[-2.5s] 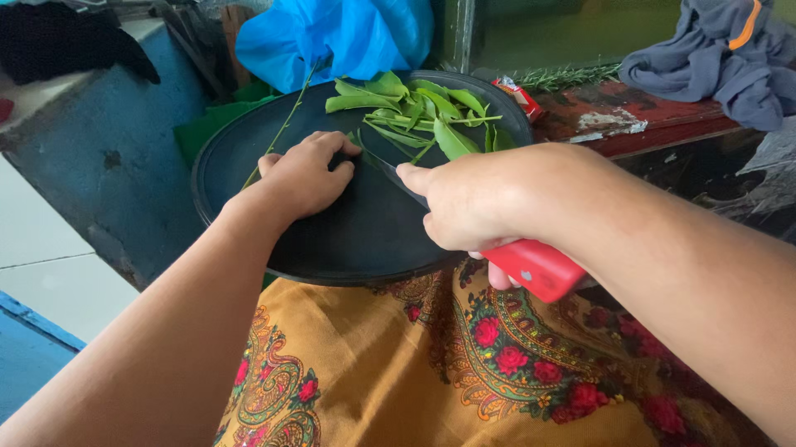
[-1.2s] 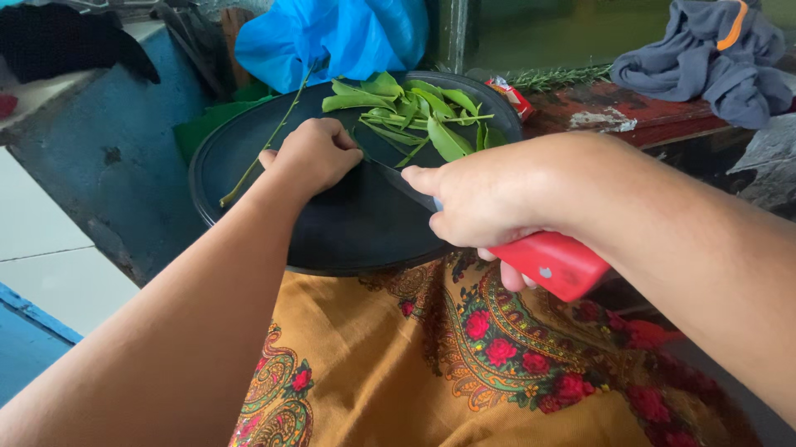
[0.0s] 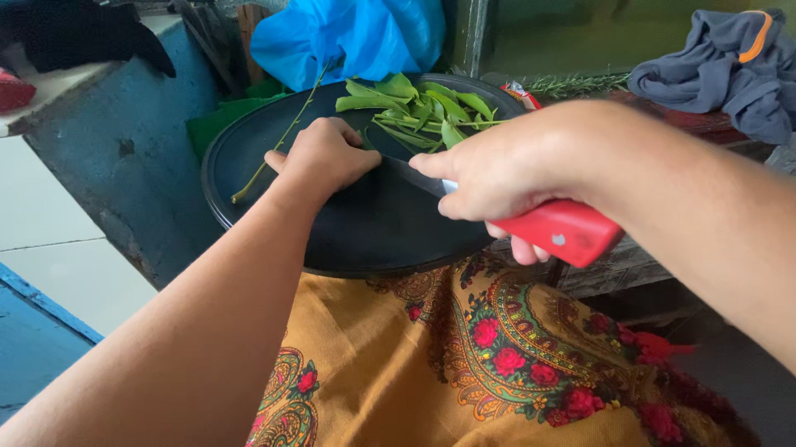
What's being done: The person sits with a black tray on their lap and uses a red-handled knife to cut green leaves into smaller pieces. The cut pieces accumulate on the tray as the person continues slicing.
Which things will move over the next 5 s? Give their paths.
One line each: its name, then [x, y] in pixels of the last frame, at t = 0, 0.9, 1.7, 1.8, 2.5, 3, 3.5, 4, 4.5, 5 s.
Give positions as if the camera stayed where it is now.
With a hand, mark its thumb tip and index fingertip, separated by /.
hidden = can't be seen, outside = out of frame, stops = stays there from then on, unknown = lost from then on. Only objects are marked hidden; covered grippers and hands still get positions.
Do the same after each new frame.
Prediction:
red-handled knife: [522, 219] [514, 219] [509, 218] [508, 219] [506, 213] [493, 204] [525, 200] [521, 186] [490, 199] [501, 200]
left hand: [376, 162]/[356, 148] [376, 162]/[347, 135] [373, 159]/[355, 151] [374, 158]/[356, 149] [372, 160]/[355, 149] [375, 158]/[355, 150] [369, 159]/[355, 147] [360, 157]/[360, 151] [366, 157]/[370, 147] [367, 157]/[375, 145]
right hand: [461, 207]/[415, 152] [458, 208]/[420, 153] [453, 201]/[419, 150] [452, 202]/[418, 149] [452, 199]/[412, 145] [446, 192]/[407, 139] [470, 183]/[449, 132] [463, 169]/[449, 122] [425, 181]/[410, 138] [435, 187]/[415, 139]

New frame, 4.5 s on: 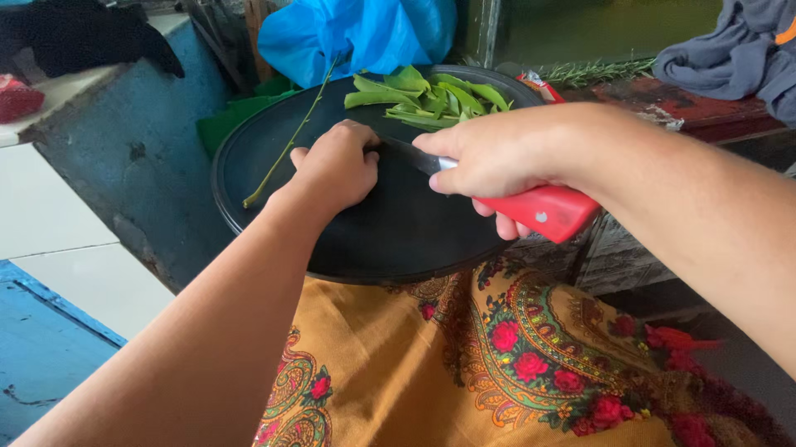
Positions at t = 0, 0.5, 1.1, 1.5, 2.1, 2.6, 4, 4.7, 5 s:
red-handled knife: [507, 202] [519, 203] [512, 199] [511, 208] [517, 211] [513, 214] [516, 209] [490, 161] [489, 160]
left hand: [374, 158]/[377, 146] [374, 157]/[382, 144] [379, 163]/[382, 150] [379, 161]/[385, 154] [386, 158]/[382, 151] [391, 160]/[382, 155] [378, 159]/[386, 154] [382, 158]/[388, 148] [377, 163]/[378, 148]
right hand: [437, 185]/[420, 138] [447, 191]/[425, 138] [448, 188]/[423, 138] [445, 191]/[424, 137] [462, 218]/[429, 137] [481, 218]/[428, 140] [482, 195]/[426, 134] [450, 174]/[408, 117] [449, 170]/[410, 113]

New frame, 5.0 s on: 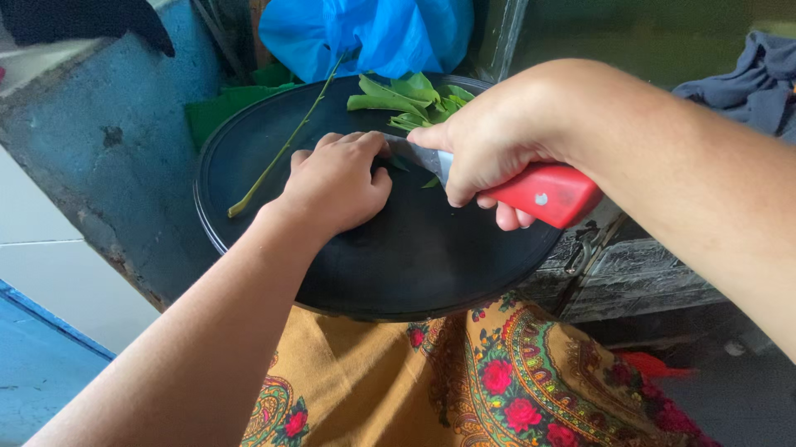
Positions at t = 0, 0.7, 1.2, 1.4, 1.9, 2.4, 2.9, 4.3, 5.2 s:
red-handled knife: [507, 189] [494, 182] [511, 219] [507, 220] [531, 274] [544, 277] [560, 277] [553, 254] [541, 269]
small dark green leaf: [396, 161] [399, 158] [396, 158] [392, 154] [384, 144] [385, 144] [388, 154] [391, 151] [395, 159]
left hand: [380, 175]/[381, 158] [373, 169]/[381, 151] [371, 167]/[382, 153] [365, 172]/[383, 152] [364, 173]/[382, 153] [361, 170]/[382, 154] [364, 170]/[383, 149] [367, 183]/[388, 166] [371, 182]/[388, 162]
right hand: [463, 198]/[423, 125] [445, 197]/[413, 124] [480, 216]/[427, 139] [475, 216]/[427, 137] [511, 253]/[444, 157] [518, 259]/[449, 168] [522, 260]/[458, 166] [499, 249]/[443, 158] [513, 246]/[451, 160]

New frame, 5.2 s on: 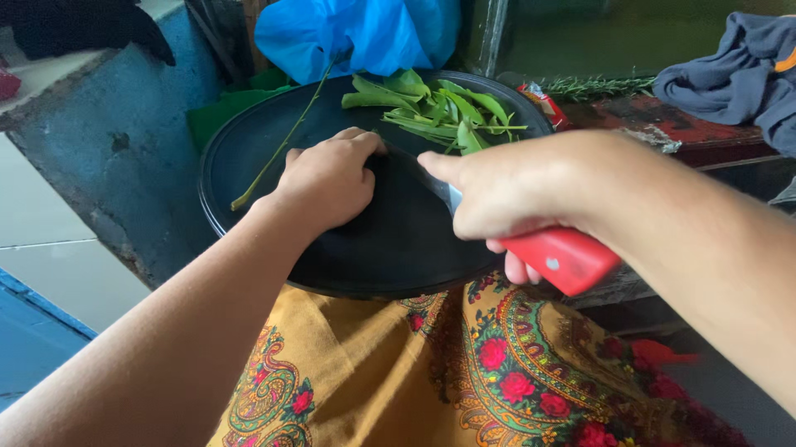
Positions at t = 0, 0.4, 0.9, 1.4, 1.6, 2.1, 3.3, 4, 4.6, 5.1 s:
red-handled knife: [522, 245] [525, 242] [516, 225] [536, 238] [538, 235] [567, 210] [538, 200] [524, 227] [536, 221] [479, 184]
broad green leaf: [369, 101] [369, 101] [369, 101] [369, 101] [369, 101] [391, 88] [400, 150] [394, 148] stops
left hand: [363, 175]/[380, 155] [363, 173]/[378, 154] [363, 172]/[380, 154] [363, 171]/[381, 154] [362, 171]/[381, 152] [366, 97]/[366, 87] [385, 157]/[378, 149] [390, 163]/[365, 148] [394, 166]/[364, 148] [396, 167]/[369, 150]
right hand: [494, 223]/[436, 149] [493, 226]/[432, 149] [491, 204]/[436, 131] [494, 222]/[444, 141] [480, 217]/[445, 135] [512, 193]/[500, 130] [461, 180]/[448, 117] [462, 205]/[429, 138] [459, 211]/[424, 143] [424, 182]/[399, 120]

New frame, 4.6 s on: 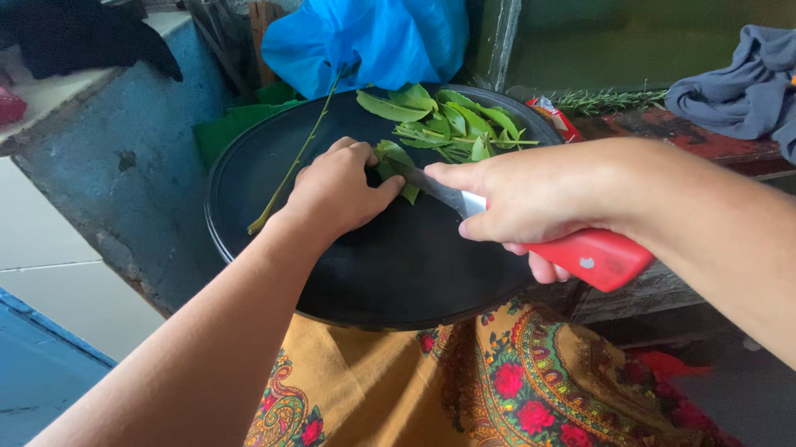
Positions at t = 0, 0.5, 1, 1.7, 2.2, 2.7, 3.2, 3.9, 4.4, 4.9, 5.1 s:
red-handled knife: [547, 246] [487, 204] [510, 214] [505, 245] [502, 219] [512, 226] [550, 269] [597, 294] [537, 237] [541, 178] [512, 208]
broad green leaf: [397, 169] [398, 170] [399, 171] [397, 165] [394, 154] [397, 154] [395, 155] [390, 158] [386, 157] [388, 166] [388, 164]
left hand: [400, 184]/[369, 164] [401, 184]/[374, 166] [403, 184]/[371, 166] [404, 184]/[376, 148] [402, 173]/[380, 167] [398, 176]/[377, 161] [398, 179]/[375, 165] stops
right hand: [467, 235]/[431, 163] [431, 203]/[405, 138] [448, 213]/[416, 145] [451, 223]/[421, 149] [453, 205]/[412, 139] [468, 210]/[418, 142] [482, 242]/[437, 166] [510, 265]/[454, 187] [474, 230]/[430, 162] [465, 168]/[444, 109] [446, 206]/[421, 147]

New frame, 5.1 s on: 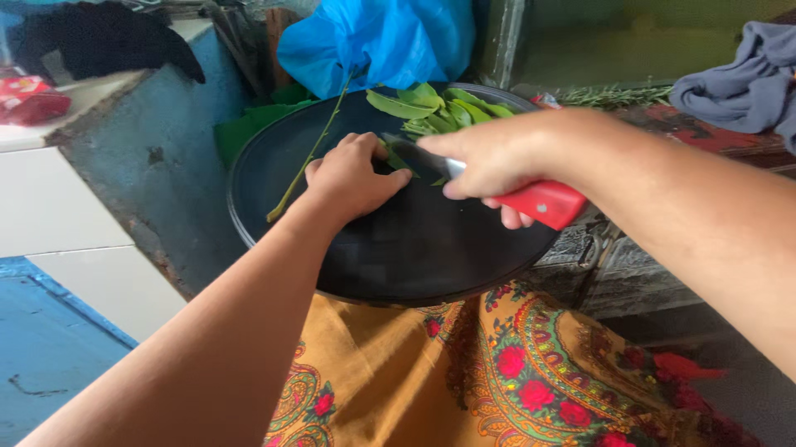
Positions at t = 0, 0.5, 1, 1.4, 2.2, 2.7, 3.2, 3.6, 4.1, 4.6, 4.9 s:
red-handled knife: [512, 196] [529, 219] [527, 225] [525, 227] [532, 238] [534, 241] [535, 242] [533, 242] [535, 240] [535, 213] [521, 209]
right hand: [449, 195]/[426, 142] [465, 203]/[442, 138] [466, 216]/[446, 144] [469, 213]/[448, 141] [471, 214]/[449, 141] [473, 216]/[451, 142] [475, 216]/[450, 144] [474, 216]/[449, 142] [474, 214]/[450, 140] [457, 198]/[433, 138] [450, 196]/[419, 147]

